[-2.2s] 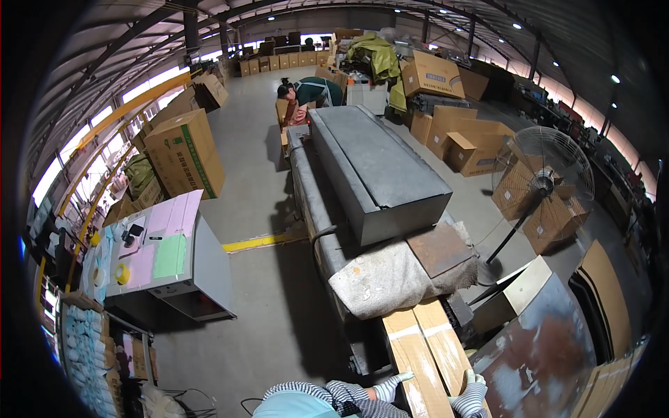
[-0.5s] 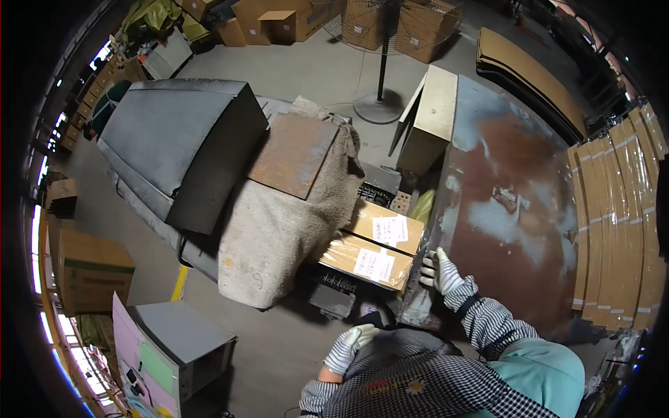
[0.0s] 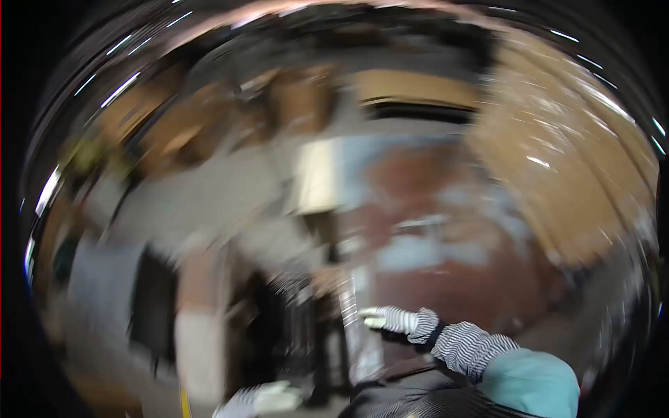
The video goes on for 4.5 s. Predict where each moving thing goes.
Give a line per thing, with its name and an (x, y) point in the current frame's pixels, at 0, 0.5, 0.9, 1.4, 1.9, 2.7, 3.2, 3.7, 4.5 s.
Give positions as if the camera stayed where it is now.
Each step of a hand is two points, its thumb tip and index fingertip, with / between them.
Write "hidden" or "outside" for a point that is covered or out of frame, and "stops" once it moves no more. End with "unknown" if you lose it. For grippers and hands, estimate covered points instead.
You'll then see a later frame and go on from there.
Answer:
pair of long plastic-wrapped cardboard packs: hidden (631, 147) (634, 150) (632, 172) (502, 228) (412, 252) (446, 310) (426, 345) (323, 350)
pair of long plastic-wrapped cardboard packs: hidden (597, 167) (594, 162) (592, 193) (516, 221) (463, 226) stops
pair of long plastic-wrapped cardboard packs: hidden (579, 191) (584, 187) (582, 210) (538, 210) (516, 211) stops
single long plastic-wrapped cardboard pack: hidden (568, 208) (576, 202) (577, 223) (557, 197) (538, 200) stops
left hand: (440, 367)/(456, 325) (546, 139)/(540, 128) unknown
right hand: (374, 321)/(367, 312) (612, 279)/(609, 275) (605, 250)/(604, 247) (605, 258)/(607, 254) (576, 293)/(581, 284) (465, 331)/(487, 301) (484, 372)/(507, 339) (481, 376)/(490, 343) (395, 357)/(386, 319)

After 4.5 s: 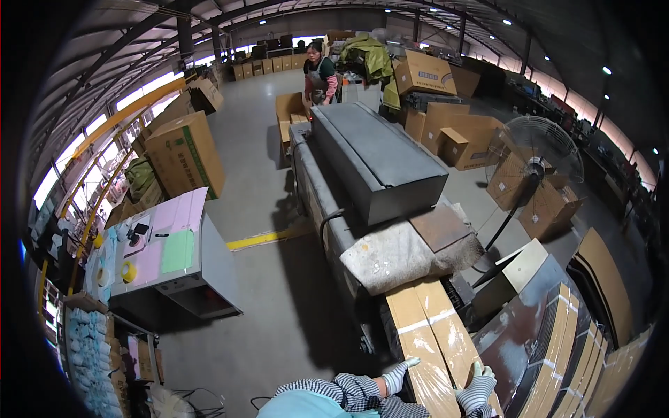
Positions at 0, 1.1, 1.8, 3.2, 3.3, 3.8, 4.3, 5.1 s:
pair of long plastic-wrapped cardboard packs: (434, 340) (452, 315) (433, 305) hidden hidden hidden hidden hidden
pair of long plastic-wrapped cardboard packs: (551, 355) (551, 355) (551, 355) (524, 384) (518, 401) (492, 417) (455, 388) (441, 342)
left hand: (417, 360)/(420, 363) (403, 303)/(392, 304) (351, 358)/(352, 361) outside outside outside outside (436, 373)/(418, 374)
right hand: (451, 390)/(479, 365) (451, 315)/(462, 304) (458, 316)/(445, 320) outside outside outside outside (463, 392)/(486, 369)

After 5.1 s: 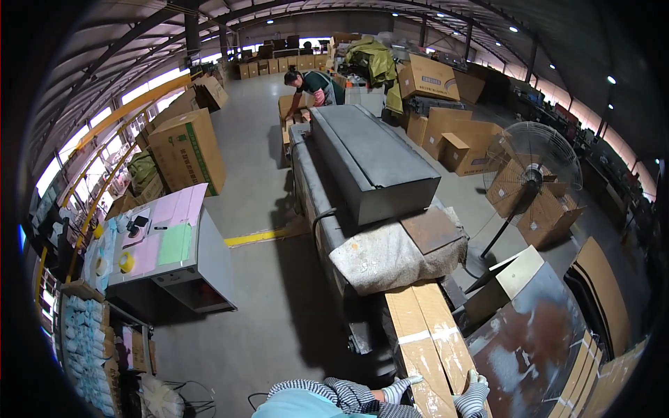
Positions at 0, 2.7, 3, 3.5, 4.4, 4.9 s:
pair of long plastic-wrapped cardboard packs: (575, 376) (575, 376) outside outside outside (461, 401)
left hand: (422, 375)/(405, 376) (429, 382)/(434, 386) outside outside outside outside
right hand: (449, 396)/(474, 374) outside outside outside outside outside

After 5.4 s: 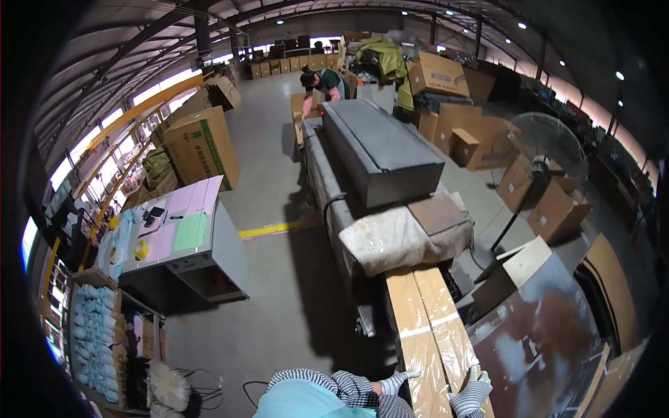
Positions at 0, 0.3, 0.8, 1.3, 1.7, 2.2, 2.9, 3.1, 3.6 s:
pair of long plastic-wrapped cardboard packs: (431, 336) (430, 320) (429, 323) (425, 327) (435, 315) (417, 305) hidden hidden hidden
left hand: (418, 372)/(416, 372) (420, 354)/(422, 356) (415, 352)/(418, 353) (408, 338)/(402, 331) (392, 291)/(381, 299) (335, 340)/(334, 346) (494, 324)/(497, 314) (557, 317)/(563, 321) unknown
right hand: (446, 394)/(477, 369) (448, 375)/(474, 350) (444, 371)/(473, 346) (439, 349)/(464, 325) (453, 300)/(468, 289) (457, 331)/(444, 338) (484, 395)/(482, 392) unknown

